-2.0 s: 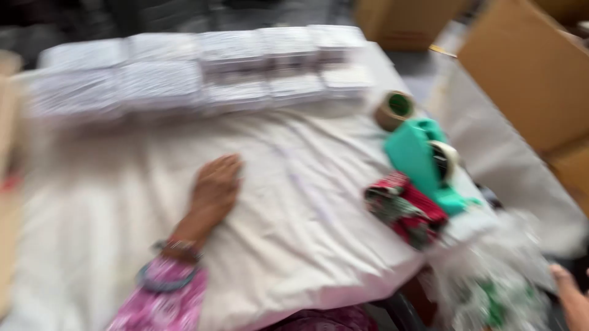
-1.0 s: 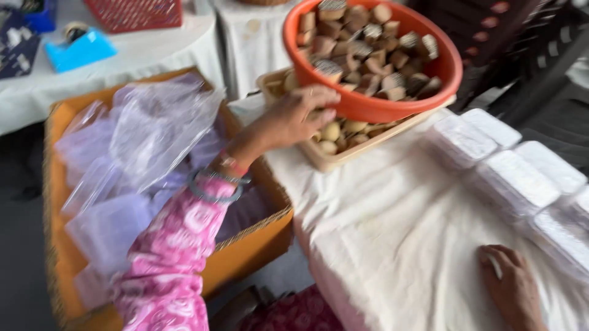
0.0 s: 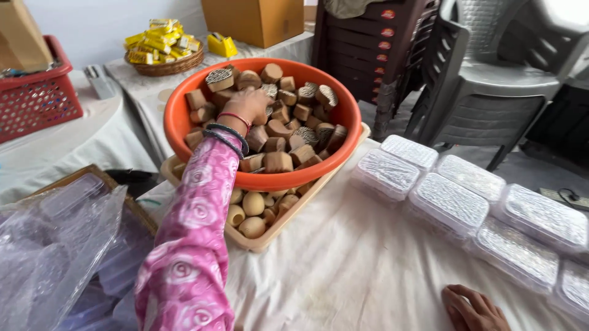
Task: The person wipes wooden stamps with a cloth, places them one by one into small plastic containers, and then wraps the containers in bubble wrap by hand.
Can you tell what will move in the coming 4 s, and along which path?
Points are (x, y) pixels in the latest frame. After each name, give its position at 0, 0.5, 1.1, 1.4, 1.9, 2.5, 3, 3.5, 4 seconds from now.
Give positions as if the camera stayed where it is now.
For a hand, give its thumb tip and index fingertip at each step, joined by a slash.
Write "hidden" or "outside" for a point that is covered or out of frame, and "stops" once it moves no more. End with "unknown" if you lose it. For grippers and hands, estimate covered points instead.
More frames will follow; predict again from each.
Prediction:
round carved wooden stamp: hidden hidden (470, 250) outside outside (461, 318) (460, 297) outside (486, 312)
left hand: (261, 110)/(265, 101) (261, 120)/(261, 92) (479, 276)/(474, 227) outside/(491, 316) outside/(490, 315) outside/(483, 309) (478, 330)/(468, 287) outside/(507, 329) (478, 317)/(481, 293)
right hand: (453, 306)/(446, 288) (452, 311)/(446, 294) outside/(480, 329) outside outside outside outside outside outside

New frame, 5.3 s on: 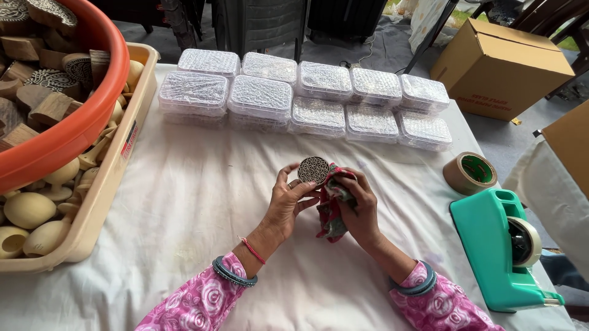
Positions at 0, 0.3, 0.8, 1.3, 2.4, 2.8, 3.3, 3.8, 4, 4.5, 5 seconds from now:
red and green patterned cloth: (334, 202) (322, 209) (326, 202) (332, 196) (329, 208) (339, 203) (338, 203) (335, 206) (331, 213) (319, 200) (333, 200)
round carved wooden stamp: (313, 171) (302, 170) (314, 186) (314, 187) (311, 171) (319, 181) (319, 180) (317, 171) (309, 177) stops
left hand: (312, 182)/(302, 168) (305, 179)/(294, 162) (324, 206)/(317, 170) (329, 203)/(316, 172) (312, 178)/(305, 161) (316, 181)/(308, 173) (315, 181)/(306, 174) (320, 190)/(308, 157) (320, 191)/(307, 155) (321, 194)/(295, 147) (325, 197)/(307, 151)
right hand: (338, 197)/(334, 178) (324, 212)/(317, 199) (334, 210)/(321, 196) (337, 205)/(326, 189) (331, 210)/(325, 192) (343, 195)/(342, 179) (341, 195)/(342, 177) (336, 196)/(334, 183) (336, 205)/(328, 189) (316, 214)/(311, 197) (330, 201)/(325, 189)

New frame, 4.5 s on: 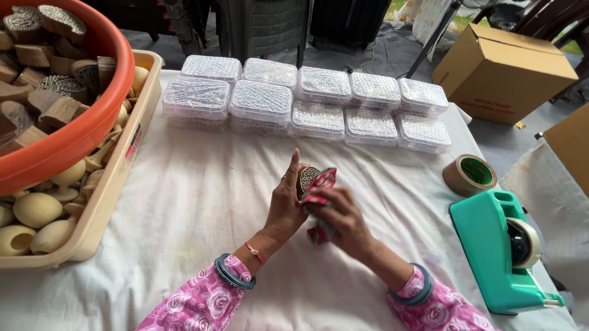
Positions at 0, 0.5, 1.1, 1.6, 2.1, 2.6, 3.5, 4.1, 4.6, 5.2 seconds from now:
red and green patterned cloth: (319, 202) (332, 203) (335, 201) (325, 200) (354, 198) (326, 210) (331, 213) (306, 254) (309, 262) (309, 262)
round carved wooden stamp: (308, 180) (311, 184) (325, 176) (312, 181) (311, 179) (313, 191) (316, 193) (303, 176) (345, 182) (355, 178)
left hand: (321, 197)/(295, 150) (325, 200)/(308, 155) (313, 180)/(324, 176) (303, 173)/(324, 174) (300, 173)/(312, 173) (309, 179)/(330, 191) (300, 172)/(323, 185) (289, 166)/(301, 169) (315, 184)/(324, 186) (319, 196)/(317, 189)
right hand: (316, 216)/(311, 200) (330, 204)/(325, 191) (339, 199)/(335, 184) (317, 223)/(312, 209) (358, 182)/(356, 175) (328, 209)/(327, 186) (331, 203)/(331, 178) (317, 285)/(288, 262) (331, 199)/(341, 166) (328, 209)/(329, 180)

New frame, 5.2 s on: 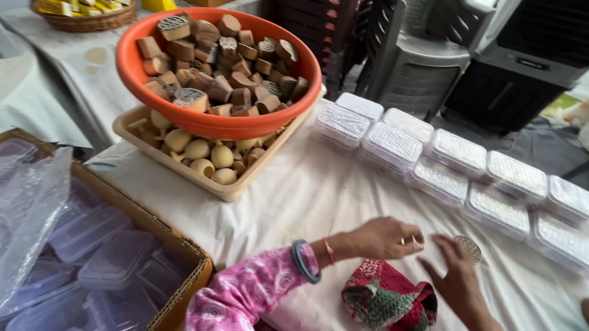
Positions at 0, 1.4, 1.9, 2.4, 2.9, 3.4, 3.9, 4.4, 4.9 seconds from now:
red and green patterned cloth: (388, 296) (388, 296) (388, 296) (411, 285) (433, 273) (414, 252) (425, 260) (411, 264) (405, 267)
leaf-patterned carved wooden stamp: (175, 27) (179, 29) (188, 37) (218, 57) (406, 204) (403, 230) (401, 252) (340, 115) (248, 101)
left hand: (420, 245)/(419, 239) (186, 42)/(166, 9) (206, 51)/(192, 41) (212, 53)/(215, 34) (396, 195)/(396, 186) (399, 232)/(415, 227) (398, 233)/(419, 236) (349, 116)/(344, 103) (189, 46)/(184, 37)

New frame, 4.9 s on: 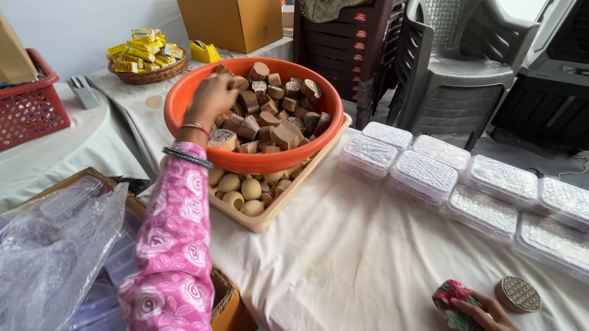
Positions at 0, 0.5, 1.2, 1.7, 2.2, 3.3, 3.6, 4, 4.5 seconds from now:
red and green patterned cloth: (456, 303) (454, 304) (460, 298) (486, 302) (478, 303) (479, 311) (485, 320) (488, 318) (471, 299)
small narrow carved wooden stamp: hidden hidden (403, 187) (456, 286) (449, 288) (451, 278) (465, 288) (469, 293) (451, 277)
left hand: (236, 91)/(232, 84) (209, 110)/(209, 103) (390, 173)/(405, 178) (458, 270)/(470, 276) (449, 272)/(461, 273) (443, 262)/(458, 281) (462, 281)/(472, 292) (465, 282)/(462, 285) (444, 266)/(447, 274)
right hand: (461, 323)/(452, 300) (455, 315)/(453, 301) (469, 324)/(460, 291) (481, 323)/(485, 290) (471, 329)/(473, 292) (470, 324)/(474, 291) (473, 318)/(488, 287) (478, 311)/(496, 286) outside/(451, 303)

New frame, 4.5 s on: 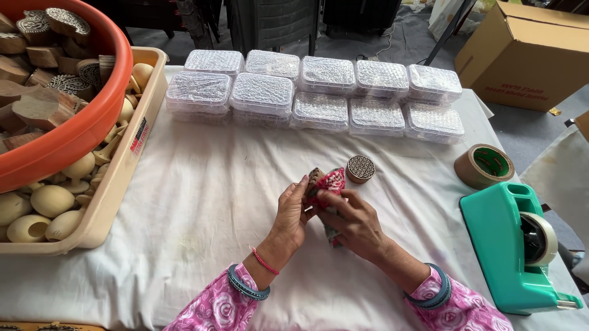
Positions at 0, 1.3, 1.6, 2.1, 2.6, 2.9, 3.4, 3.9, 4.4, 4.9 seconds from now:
red and green patterned cloth: (330, 196) (339, 215) (344, 209) (344, 208) (334, 211) (338, 210) (345, 203) (336, 210) (334, 236) (336, 239)
small narrow carved wooden stamp: (313, 184) (319, 186) (329, 200) (322, 195) (320, 198) (321, 196) (325, 191) (319, 192) (312, 183) (338, 172)
left hand: (304, 178)/(310, 183) (323, 184)/(304, 158) (336, 202)/(334, 189) (328, 207)/(310, 158) (321, 206)/(314, 158) (327, 203)/(315, 160) (331, 203)/(332, 180) (326, 199)/(324, 180) (322, 189)/(312, 174) (341, 186)/(329, 171)
right hand: (334, 226)/(317, 208) (342, 213)/(337, 186) (347, 210)/(339, 183) (346, 211)/(340, 188) (335, 220)/(324, 198) (339, 215)/(329, 195) (346, 208)/(340, 178) (340, 217)/(329, 194) (345, 251)/(321, 233) (345, 251)/(325, 233)

